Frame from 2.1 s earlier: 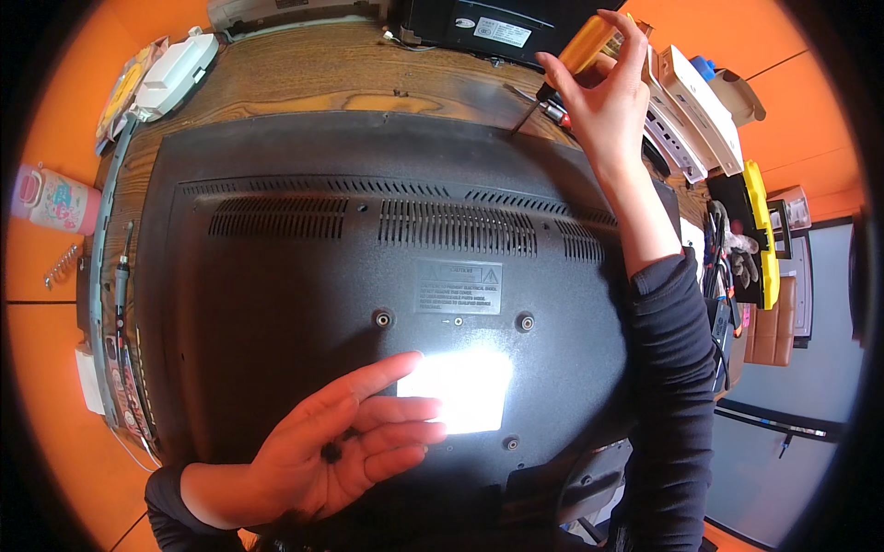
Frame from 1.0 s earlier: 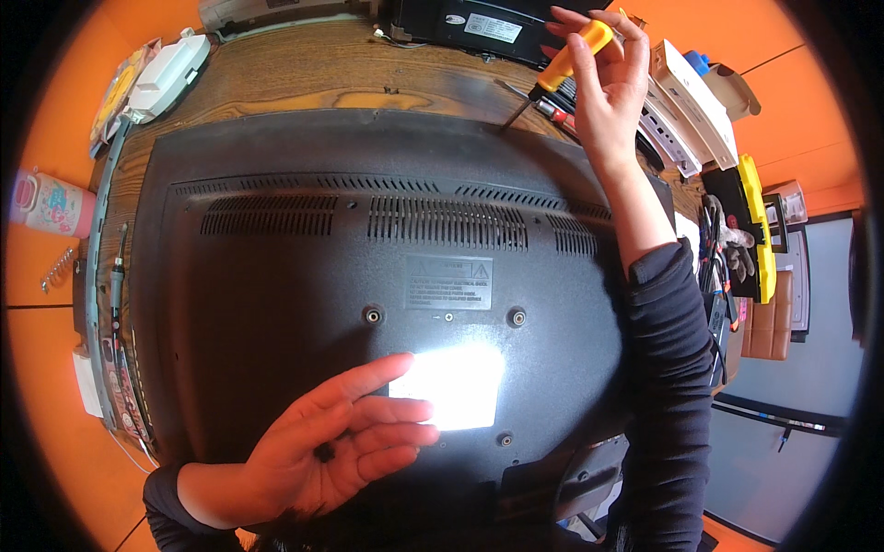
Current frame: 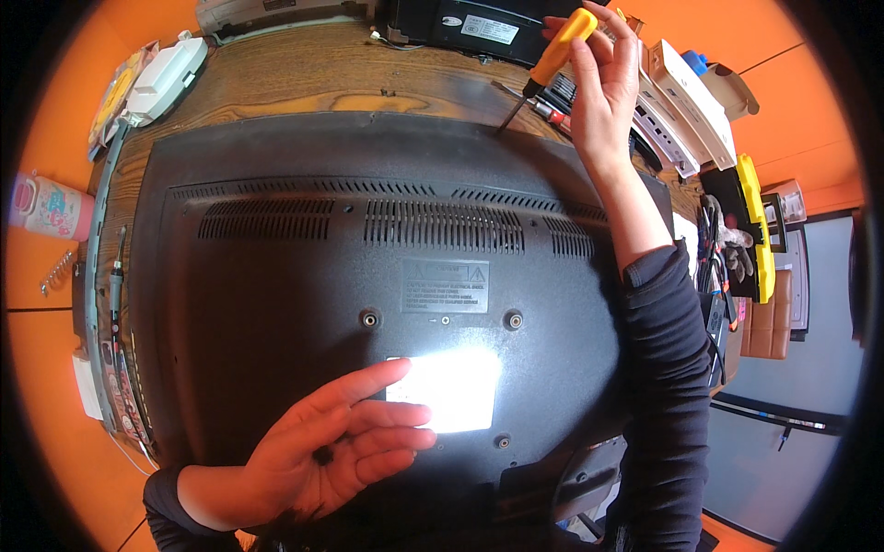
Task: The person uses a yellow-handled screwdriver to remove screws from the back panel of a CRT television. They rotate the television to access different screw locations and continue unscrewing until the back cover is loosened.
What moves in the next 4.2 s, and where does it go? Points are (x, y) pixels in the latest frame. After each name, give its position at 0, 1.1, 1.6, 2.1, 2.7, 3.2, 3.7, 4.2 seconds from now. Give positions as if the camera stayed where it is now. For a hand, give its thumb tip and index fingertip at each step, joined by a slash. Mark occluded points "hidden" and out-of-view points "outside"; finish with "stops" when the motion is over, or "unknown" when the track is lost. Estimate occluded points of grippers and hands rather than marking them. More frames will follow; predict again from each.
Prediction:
right hand: (567, 35)/(588, 2) (554, 43)/(597, 9) (559, 44)/(595, 11) (572, 39)/(603, 13) (571, 41)/(603, 17) (564, 38)/(606, 21) (576, 30)/(614, 12) (572, 38)/(606, 11)

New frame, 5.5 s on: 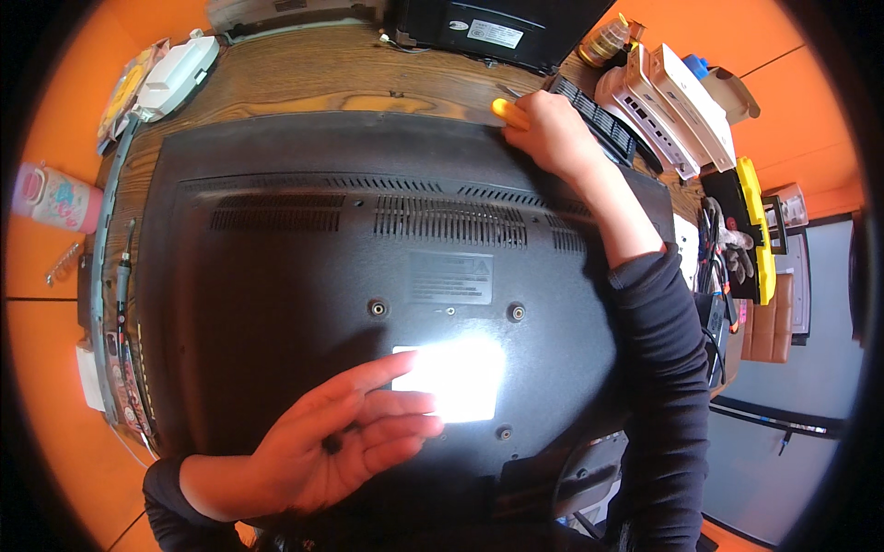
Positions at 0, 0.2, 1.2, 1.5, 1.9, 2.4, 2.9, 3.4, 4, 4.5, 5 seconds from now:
yellow-handled screwdriver: (517, 113) (514, 108) (663, 87) (662, 126) (672, 139) (670, 138) (672, 137) (660, 132) stops
left hand: (349, 382)/(397, 354) (349, 380)/(400, 350) (367, 412)/(392, 349) (357, 414)/(381, 354) (354, 400)/(372, 341) (353, 395)/(374, 343) (356, 402)/(379, 346) (352, 407)/(383, 350) unknown
right hand: (508, 131)/(521, 116) (500, 127)/(513, 112) (696, 79)/(670, 76) (660, 123)/(665, 116) (660, 126)/(668, 133) (660, 123)/(669, 134) (658, 126)/(704, 120) (663, 122)/(693, 99) (670, 125)/(700, 113) stops

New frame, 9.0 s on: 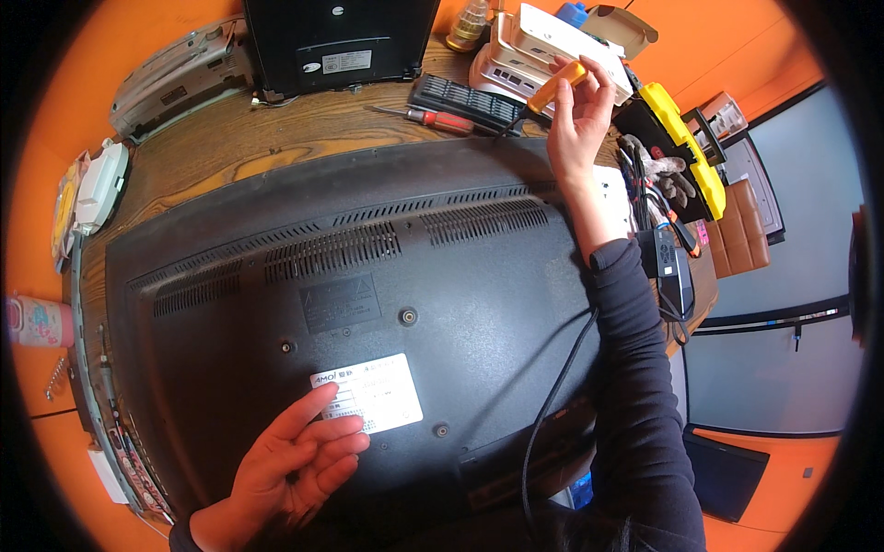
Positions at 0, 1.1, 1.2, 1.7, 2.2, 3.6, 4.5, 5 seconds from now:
yellow-handled screwdriver: (541, 97) (565, 84) (571, 79) (409, 377) (630, 63) (613, 125) (607, 111) (607, 111)
bunch of small black screws: hidden (294, 476) (295, 477) (301, 500) hidden hidden hidden hidden
right hand: (552, 80)/(581, 56) (580, 70)/(627, 58) (585, 66)/(632, 57) (457, 422)/(555, 180) (681, 62)/(743, 71) (622, 104)/(653, 111) (616, 99)/(634, 85) (611, 99)/(628, 84)

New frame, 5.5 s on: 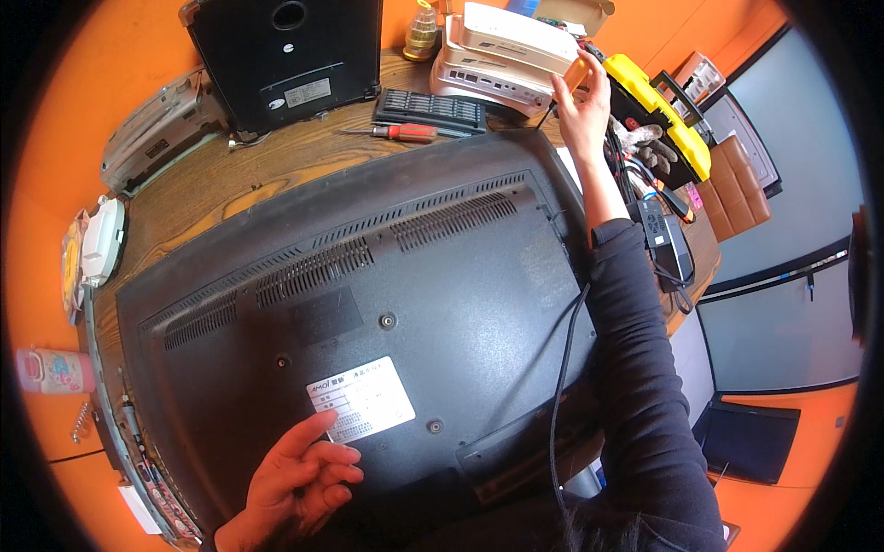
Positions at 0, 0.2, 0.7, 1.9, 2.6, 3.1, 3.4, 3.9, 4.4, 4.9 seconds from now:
right hand: (565, 79)/(583, 51) (574, 78)/(596, 56) (582, 79)/(601, 63) (576, 85)/(607, 67) (574, 81)/(599, 68) (578, 78)/(597, 65) (578, 78)/(600, 69) (575, 80)/(594, 64) (581, 81)/(606, 66) (589, 87)/(614, 71)

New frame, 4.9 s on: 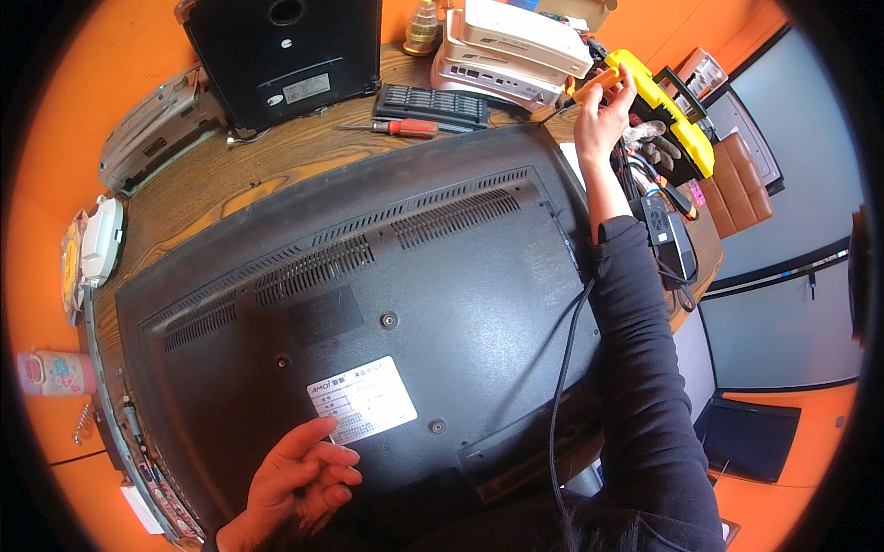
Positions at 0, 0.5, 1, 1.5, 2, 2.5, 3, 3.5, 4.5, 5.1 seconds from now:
yellow-handled screwdriver: (581, 94) (581, 95) (535, 82) (351, 341) (608, 115) (599, 124) (602, 124) (598, 119) (593, 114) (595, 112)
left hand: (295, 458)/(309, 415) (294, 456)/(310, 412) (317, 483)/(342, 423) (305, 457)/(320, 447) (264, 429)/(290, 472) (314, 477)/(309, 398) (310, 480)/(305, 398) (311, 478)/(308, 401) stops
right hand: (592, 81)/(617, 65) (591, 79)/(622, 66) (569, 55)/(589, 18) (357, 329)/(373, 154) (613, 99)/(649, 87) (601, 105)/(634, 92) (607, 103)/(639, 93) (603, 104)/(629, 86) (590, 102)/(619, 72) (599, 102)/(626, 78)

